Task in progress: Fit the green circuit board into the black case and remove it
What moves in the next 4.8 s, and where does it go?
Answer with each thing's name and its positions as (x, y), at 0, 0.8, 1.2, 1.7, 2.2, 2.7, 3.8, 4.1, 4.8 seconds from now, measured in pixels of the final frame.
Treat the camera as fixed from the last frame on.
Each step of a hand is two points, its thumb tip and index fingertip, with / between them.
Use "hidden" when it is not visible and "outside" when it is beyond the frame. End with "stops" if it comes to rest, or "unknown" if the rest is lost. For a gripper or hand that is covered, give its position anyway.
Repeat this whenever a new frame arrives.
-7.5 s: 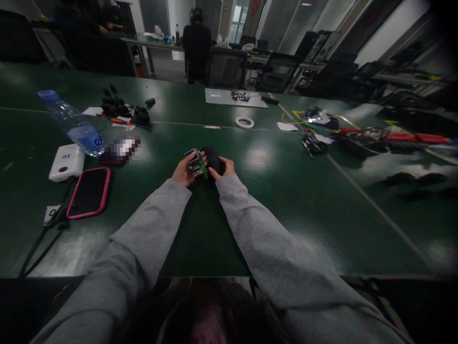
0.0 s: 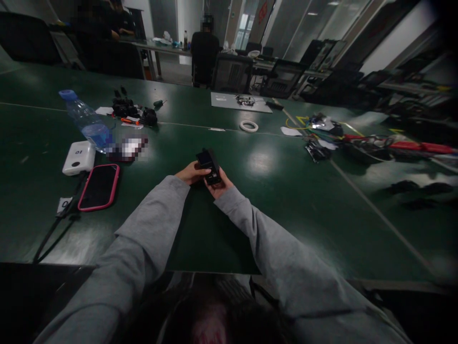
left hand: (210, 171)/(212, 164) (211, 168)/(209, 159) (213, 173)/(211, 163) (212, 174)/(211, 164) (211, 175)/(208, 166) (213, 174)/(206, 167) (207, 152)/(209, 157) stops
right hand: (219, 168)/(217, 167) (214, 174)/(216, 168) (215, 174)/(216, 167) (216, 174)/(217, 168) (218, 172)/(220, 166) (222, 169)/(219, 165) (210, 178)/(220, 165) (205, 183)/(221, 164) (205, 184)/(218, 166)

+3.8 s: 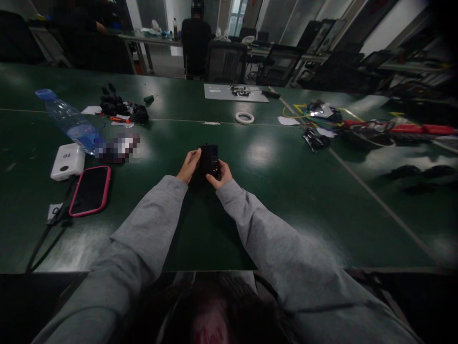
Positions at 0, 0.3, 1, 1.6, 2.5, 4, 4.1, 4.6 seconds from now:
black plastic case: (209, 162) (206, 165) (208, 166) (224, 154) (210, 161) stops
left hand: (200, 149)/(202, 153) (196, 148)/(213, 157) (197, 147)/(211, 156) (182, 143)/(201, 148) (198, 153)/(208, 149) (199, 158)/(210, 147) stops
right hand: (205, 175)/(215, 161) (200, 181)/(215, 160) (200, 182)/(212, 161) (214, 170)/(239, 148) (207, 176)/(218, 153) stops

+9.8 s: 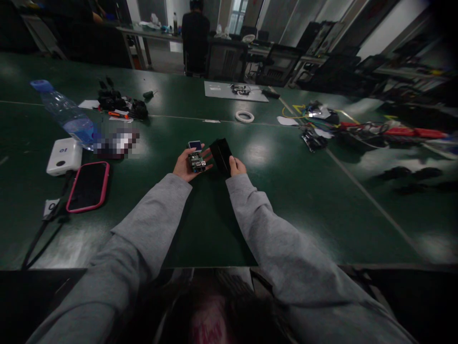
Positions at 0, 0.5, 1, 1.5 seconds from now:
black plastic case: hidden (243, 151) (279, 161) (347, 178)

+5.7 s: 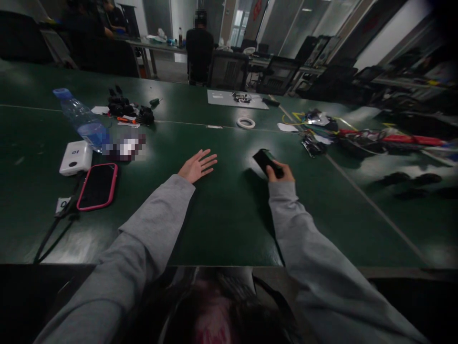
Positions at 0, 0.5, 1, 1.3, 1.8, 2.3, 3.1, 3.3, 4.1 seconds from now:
black plastic case: hidden (209, 159) (207, 160) (210, 159) (197, 164) (202, 164) (212, 159) stops
green circuit board with small screen: hidden (209, 154) (206, 157) (207, 159) (197, 159) (201, 161) (212, 156) stops
left hand: (202, 151)/(210, 151) (208, 158)/(205, 153) (206, 155)/(203, 151) (205, 152)/(204, 151) (188, 143)/(206, 151) (195, 146)/(208, 149) (214, 165)/(209, 155) stops

